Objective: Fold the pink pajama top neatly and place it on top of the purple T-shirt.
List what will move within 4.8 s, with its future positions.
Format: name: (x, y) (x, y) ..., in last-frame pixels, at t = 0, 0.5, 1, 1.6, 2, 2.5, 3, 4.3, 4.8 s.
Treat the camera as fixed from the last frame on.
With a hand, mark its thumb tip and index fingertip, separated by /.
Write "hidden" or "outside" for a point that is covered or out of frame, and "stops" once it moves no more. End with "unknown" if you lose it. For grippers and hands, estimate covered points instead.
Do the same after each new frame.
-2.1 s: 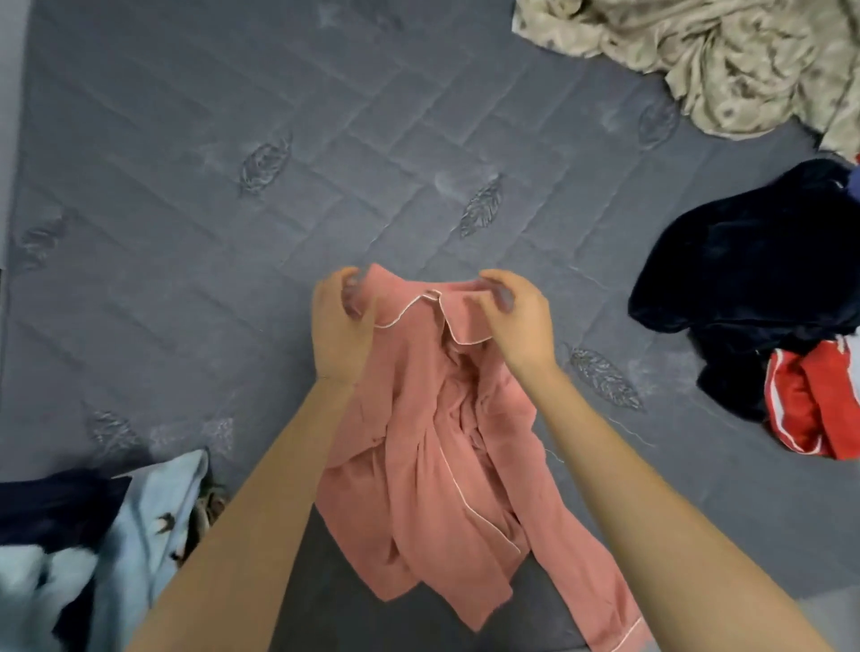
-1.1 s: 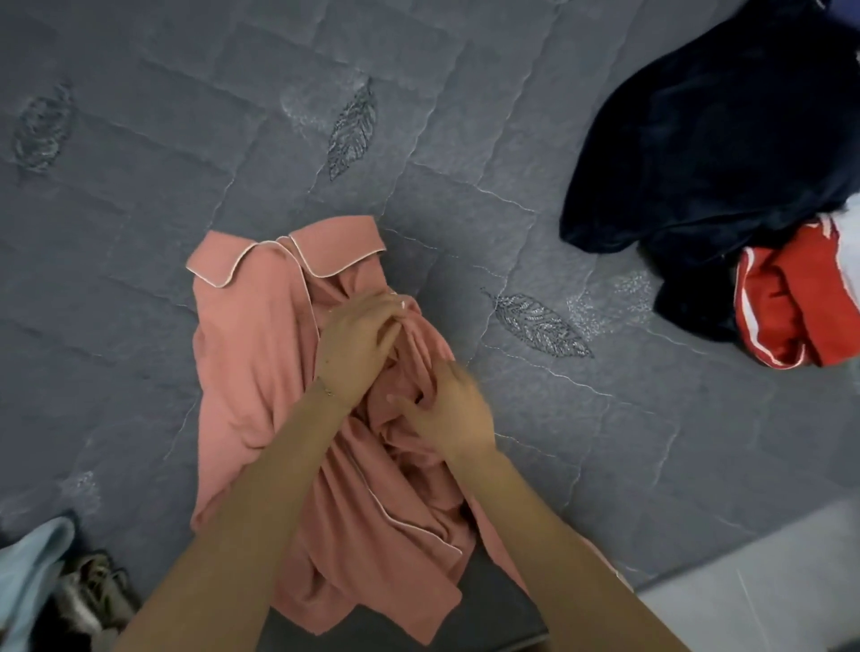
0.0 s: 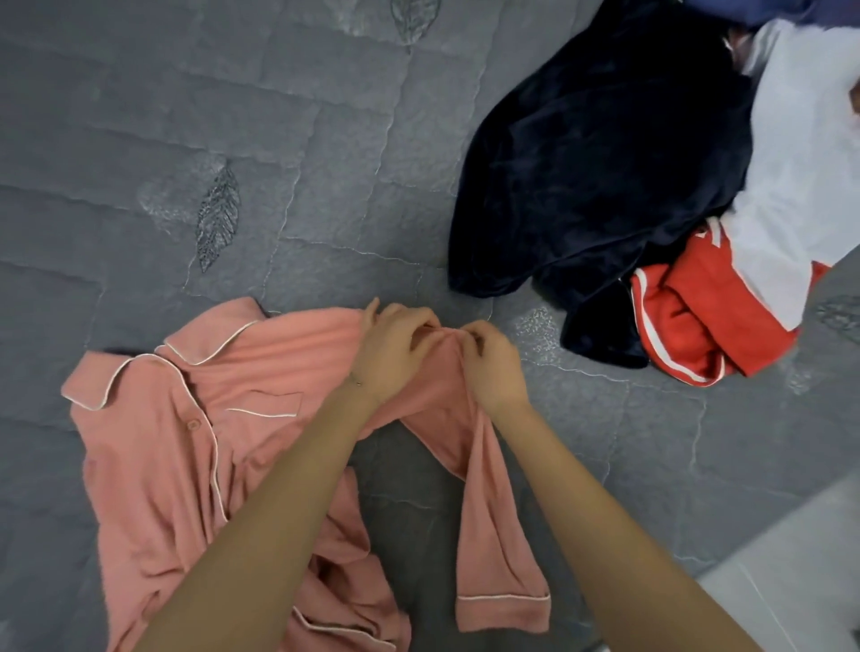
pink pajama top: (242, 484) (249, 475) (266, 480) (296, 477) (320, 492) (347, 508) (360, 503) (258, 500) (242, 532)
left hand: (434, 331)/(439, 332) (445, 304)/(451, 293) (505, 281)/(506, 291) (545, 359)/(556, 341) (577, 365)/(583, 361) (680, 342)/(671, 346) (688, 324)/(686, 339) (468, 347)/(458, 289) (210, 480)/(174, 436)
right hand: (465, 334)/(453, 339) (527, 326)/(506, 323) (547, 362)/(537, 358) (604, 339)/(596, 324) (603, 384)/(602, 370) (656, 363)/(670, 337) (651, 365)/(658, 352) (533, 330)/(551, 282) (258, 439)/(271, 379)

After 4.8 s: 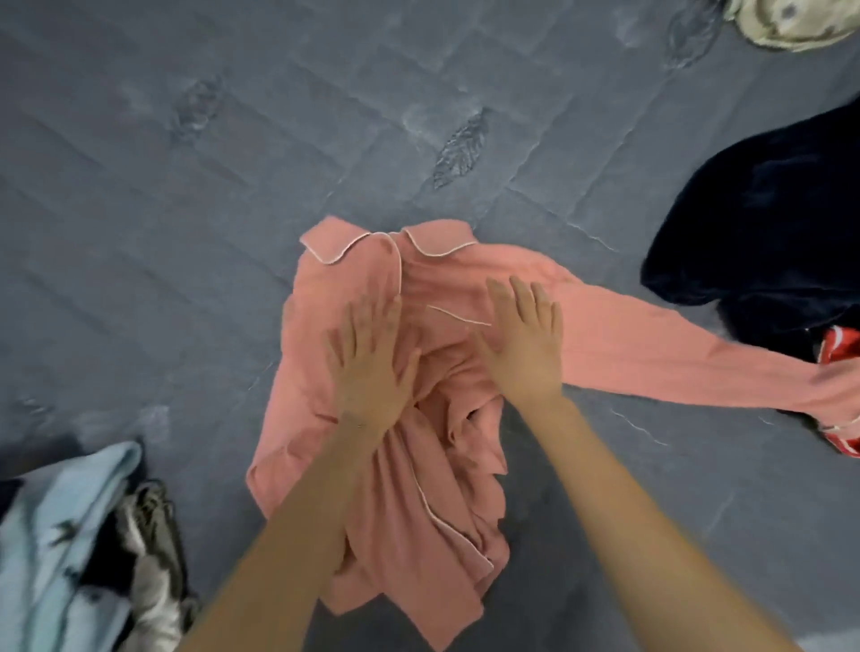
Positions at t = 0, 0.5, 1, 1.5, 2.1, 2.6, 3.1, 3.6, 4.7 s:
pink pajama top: (423, 403) (368, 419) (374, 394) (351, 395) (335, 397) (333, 394) (333, 396) (305, 396) (296, 386)
left hand: (414, 350)/(393, 305) (258, 375)/(258, 358) (304, 336)/(306, 336) (257, 324)/(256, 345) (208, 319)/(211, 338) (199, 332)/(189, 353) (194, 365)/(208, 367) (90, 301)/(96, 319) (79, 298)/(71, 319)
right hand: (473, 332)/(491, 290) (327, 365)/(342, 309) (302, 302)/(290, 280) (282, 285)/(280, 288) (232, 300)/(228, 303) (220, 323)/(215, 307) (207, 291)/(205, 295) (222, 287)/(225, 288) (178, 278)/(192, 285)

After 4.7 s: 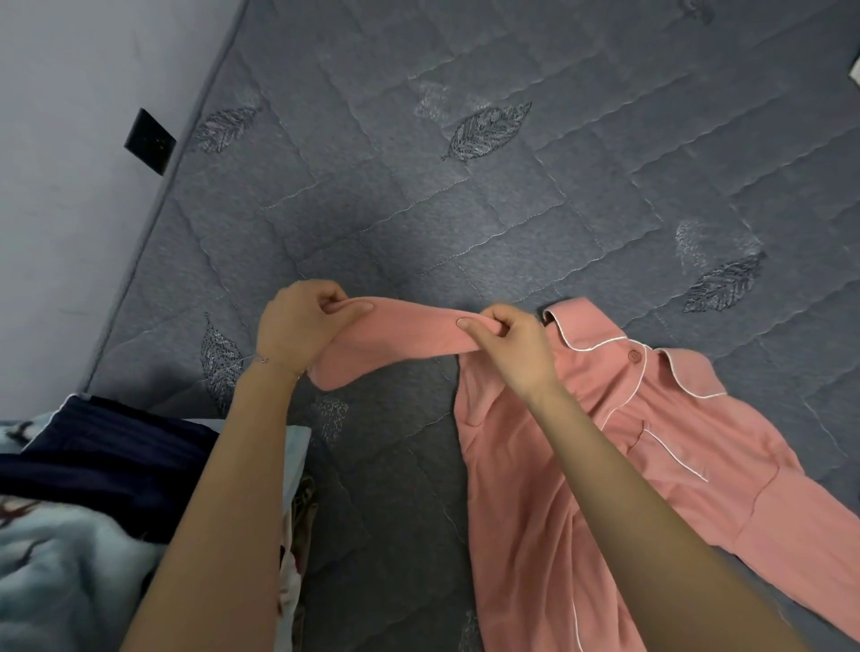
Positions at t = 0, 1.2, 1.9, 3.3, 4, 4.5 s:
pink pajama top: (564, 497) (572, 494) (593, 471) (604, 482) (580, 511) (593, 518)
left hand: (368, 301)/(350, 317) (405, 325)/(398, 287) (311, 325)/(278, 298) (405, 338)/(383, 299) (527, 550)/(503, 505) outside/(500, 644)
right hand: (458, 318)/(475, 335) (528, 375)/(539, 357) (480, 353)/(484, 352) (467, 331)/(493, 295) (628, 575)/(663, 524) (647, 634)/(651, 606)

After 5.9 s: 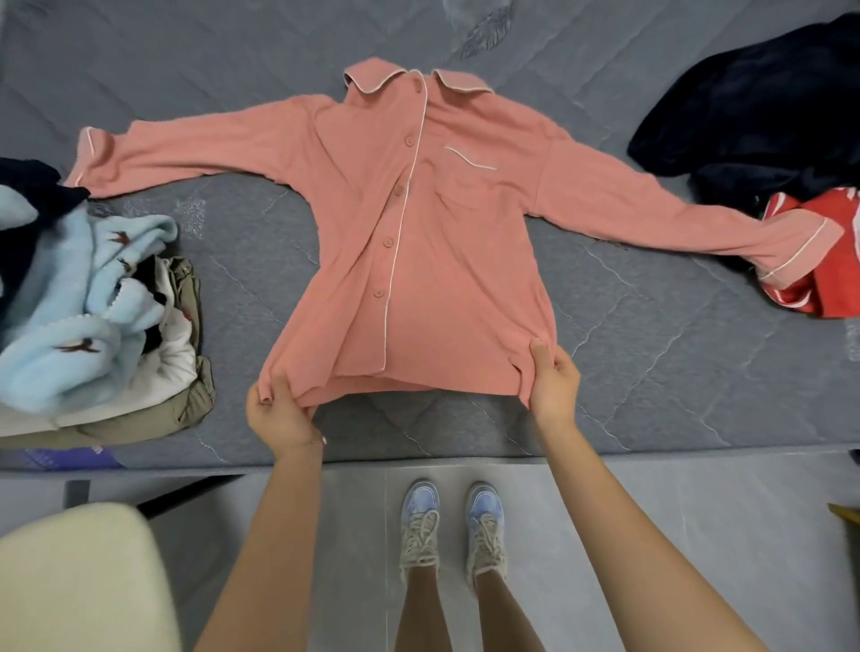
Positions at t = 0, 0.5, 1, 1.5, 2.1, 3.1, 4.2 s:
pink pajama top: (417, 235) (414, 249) (414, 245) (418, 247) (420, 250) (391, 219) (356, 151)
left hand: (281, 371)/(284, 377) (273, 401)/(281, 414) (377, 377)/(353, 353) (406, 397)/(402, 382) (429, 424)/(443, 411) (288, 192)/(280, 170) (121, 163)/(97, 188)
right hand: (536, 342)/(526, 358) (558, 364)/(558, 394) (494, 367)/(525, 341) (485, 410)/(485, 382) (513, 431)/(504, 413) (349, 176)/(365, 149) (258, 150)/(266, 125)

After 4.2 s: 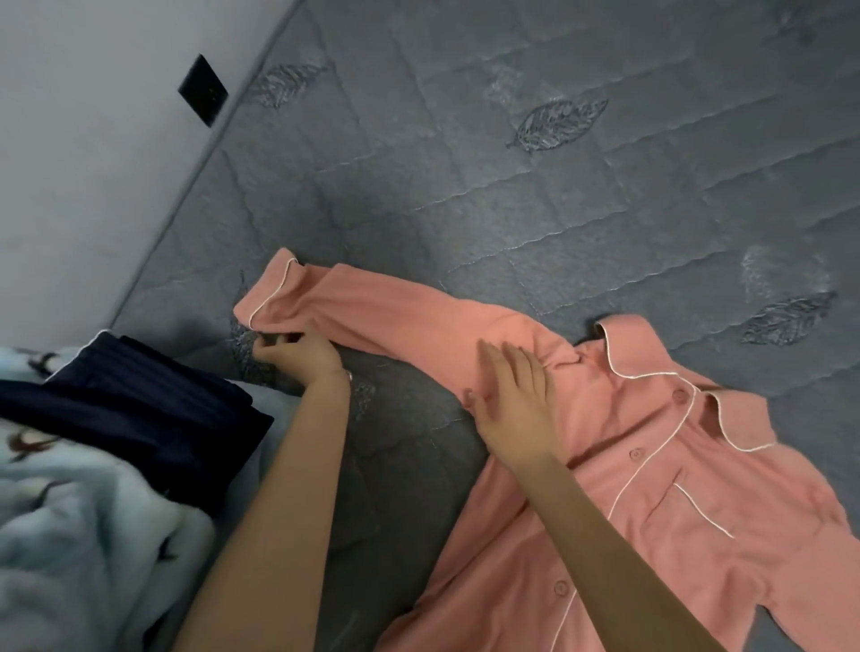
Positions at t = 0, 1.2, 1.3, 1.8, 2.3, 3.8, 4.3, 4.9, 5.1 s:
pink pajama top: (618, 524) (647, 554) (601, 538) (602, 555) (596, 560) (557, 512) (557, 512) (620, 547) (615, 546)
left hand: (310, 320)/(272, 330) (505, 421)/(535, 392) (508, 412)/(515, 382) (595, 502)/(588, 493) (570, 452)/(564, 417) (815, 586)/(805, 528) outside outside outside
right hand: (472, 390)/(487, 346) (633, 392)/(614, 376) (682, 412)/(666, 389) (801, 537)/(776, 516) (761, 567)/(767, 566) outside outside outside outside

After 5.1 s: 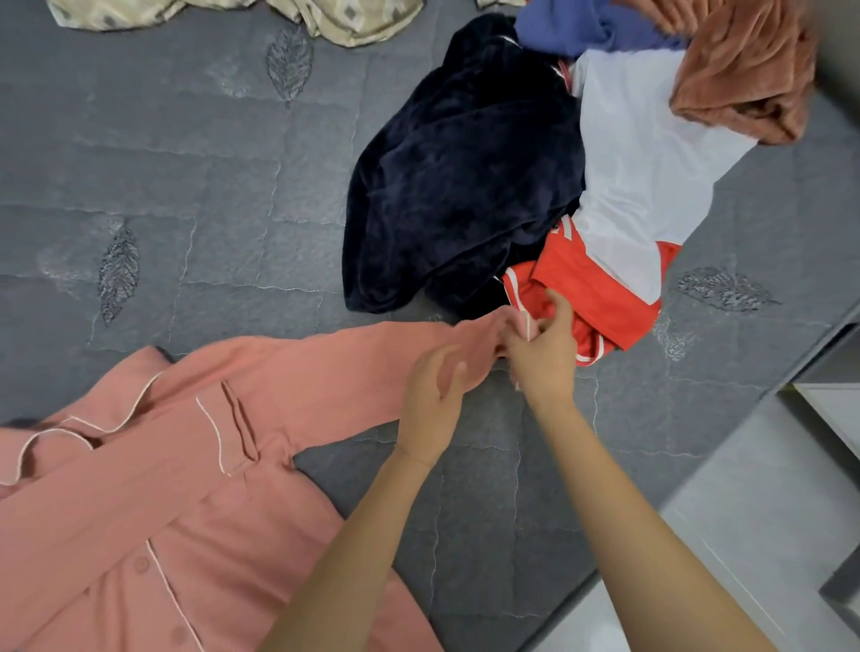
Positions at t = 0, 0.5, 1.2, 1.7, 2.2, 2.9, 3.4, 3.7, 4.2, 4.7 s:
pink pajama top: (215, 538) (233, 527) (253, 542) (235, 556) (207, 578) (207, 578) (202, 589) (170, 586) (153, 513) (119, 492)
left hand: (463, 359)/(462, 348) (316, 384)/(303, 399) (10, 524)/(35, 529) outside (80, 620)/(82, 569) outside outside outside outside outside
right hand: (507, 326)/(542, 293) (331, 389)/(325, 357) (207, 460)/(216, 398) (172, 490)/(171, 432) (176, 587)/(187, 511) outside/(354, 616) outside (267, 649)/outside (187, 480)/(183, 488) (156, 375)/(154, 385)

